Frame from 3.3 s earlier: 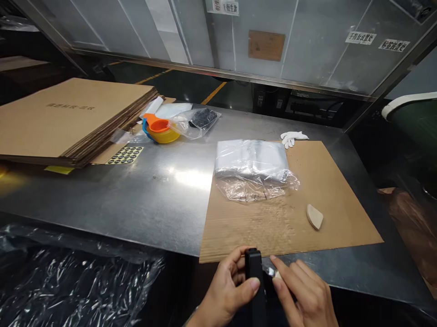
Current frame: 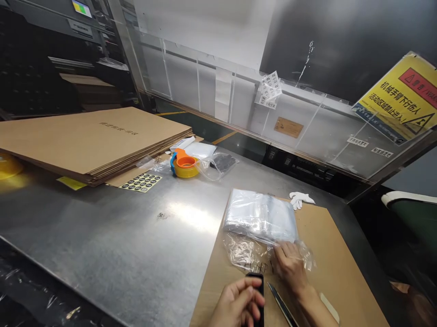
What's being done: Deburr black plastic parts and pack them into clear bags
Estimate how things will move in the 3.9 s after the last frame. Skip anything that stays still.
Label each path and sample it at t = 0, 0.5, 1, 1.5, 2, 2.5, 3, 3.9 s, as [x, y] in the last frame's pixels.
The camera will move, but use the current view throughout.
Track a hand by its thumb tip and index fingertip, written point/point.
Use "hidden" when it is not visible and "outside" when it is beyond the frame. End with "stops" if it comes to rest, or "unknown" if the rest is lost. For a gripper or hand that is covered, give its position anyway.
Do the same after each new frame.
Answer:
clear plastic bag: hidden [281, 252] [293, 268] [286, 318] [284, 300] [270, 310] [249, 312] [230, 320]
right hand: [279, 251]/[271, 248] [288, 255]/[281, 251] [323, 273]/[315, 274] [312, 289]/[291, 285] [292, 308]/[295, 320] [276, 314]/[272, 314] [261, 306]/[256, 307] [244, 319]/[239, 303]

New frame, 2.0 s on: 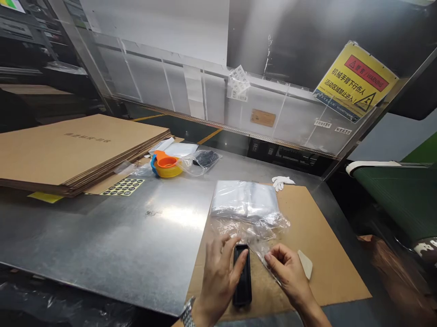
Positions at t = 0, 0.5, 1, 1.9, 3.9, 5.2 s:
black plastic part: [242, 275] [242, 275] [242, 275] [242, 275] [242, 275] [235, 318]
clear plastic bag: [259, 252] [247, 259] [232, 265] [219, 277] [216, 265] [224, 263]
clear plastic bag: hidden hidden hidden [277, 256] [224, 227] hidden
left hand: [246, 253]/[245, 245] [236, 260]/[233, 271] [222, 264]/[219, 266] [208, 272]/[216, 266] [198, 277]/[209, 268] [214, 282]/[222, 271]
right hand: [264, 255]/[269, 264] [250, 258]/[250, 262] [240, 257]/[238, 262] [231, 274]/[225, 264] [221, 230]/[224, 228] [247, 317]/outside

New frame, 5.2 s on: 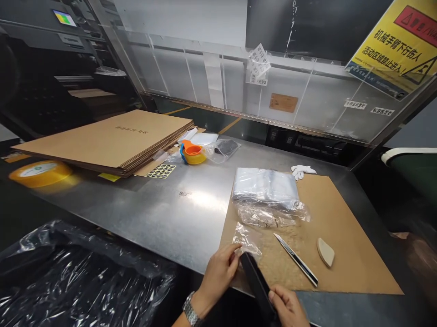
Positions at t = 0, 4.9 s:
left hand: [238, 255]/[244, 248] [287, 272]/[283, 249]
right hand: [268, 289]/[264, 309] [315, 252]/[317, 240]

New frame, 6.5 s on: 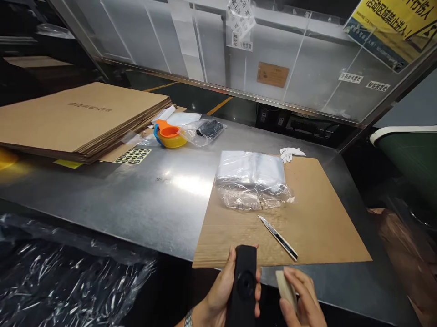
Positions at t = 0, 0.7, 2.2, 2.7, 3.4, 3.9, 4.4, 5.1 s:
black plastic part: [244, 285] [248, 295] [246, 267] [236, 261] [238, 258] [255, 252] [263, 256] [260, 255]
beige wedge-shaped deburring block: [286, 291] [265, 268] [257, 297] [276, 292] [305, 244] stops
left hand: [236, 246]/[260, 247] [240, 255]/[260, 254] [245, 245]/[238, 232] [238, 234]/[230, 221] [235, 235]/[225, 221] [242, 234]/[238, 222] [254, 241]/[244, 228] [252, 246]/[242, 225]
right hand: [278, 296]/[277, 273] [260, 289]/[248, 267] [257, 313]/[243, 297] [280, 302]/[270, 285] [303, 244]/[306, 232] [268, 287]/[270, 259] [277, 288]/[278, 263] [277, 291]/[278, 265]

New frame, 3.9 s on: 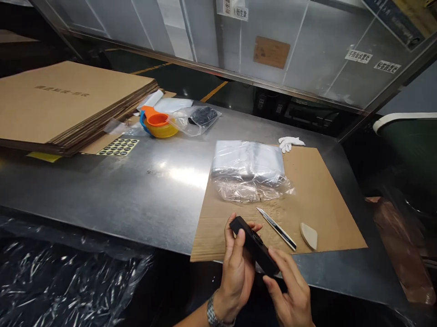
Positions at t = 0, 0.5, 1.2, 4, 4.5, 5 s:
black plastic part: hidden hidden hidden outside [385, 175] [246, 256]
left hand: [240, 229]/[236, 216] [253, 235]/[243, 222] [252, 241]/[240, 219] unknown
right hand: [268, 280]/[270, 253] [277, 281]/[279, 257] [277, 283]/[278, 259] outside [394, 190]/[405, 169] [306, 232]/[306, 219]

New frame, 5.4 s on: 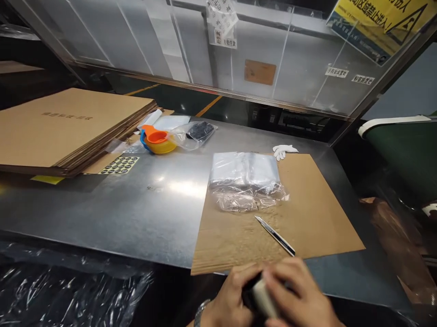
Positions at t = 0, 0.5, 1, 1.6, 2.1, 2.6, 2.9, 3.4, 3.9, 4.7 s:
black plastic part: [251, 295] [248, 312] [246, 305] [237, 274] [240, 308] [248, 294] [246, 277] [242, 282] [235, 273] [252, 295]
beige wedge-shaped deburring block: [265, 299] [260, 308] [267, 289] [263, 305] [241, 295] [253, 275] [245, 323] [258, 313] [269, 289] [297, 239]
left hand: [267, 303]/[280, 285] outside/[273, 315] outside/[267, 309] [234, 251]/[243, 228] [239, 256]/[270, 275] [253, 259]/[256, 246] [247, 253]/[246, 241] [244, 247]/[257, 255] [235, 242]/[233, 237] [262, 301]/[261, 286]
right hand: [270, 325]/[258, 281] outside/[245, 301] [276, 300]/[258, 277] [269, 313]/[261, 284] [252, 299]/[240, 274] [259, 288]/[249, 269] [254, 326]/[240, 299] [262, 326]/[253, 303] [272, 293]/[272, 276] [264, 288]/[259, 274]

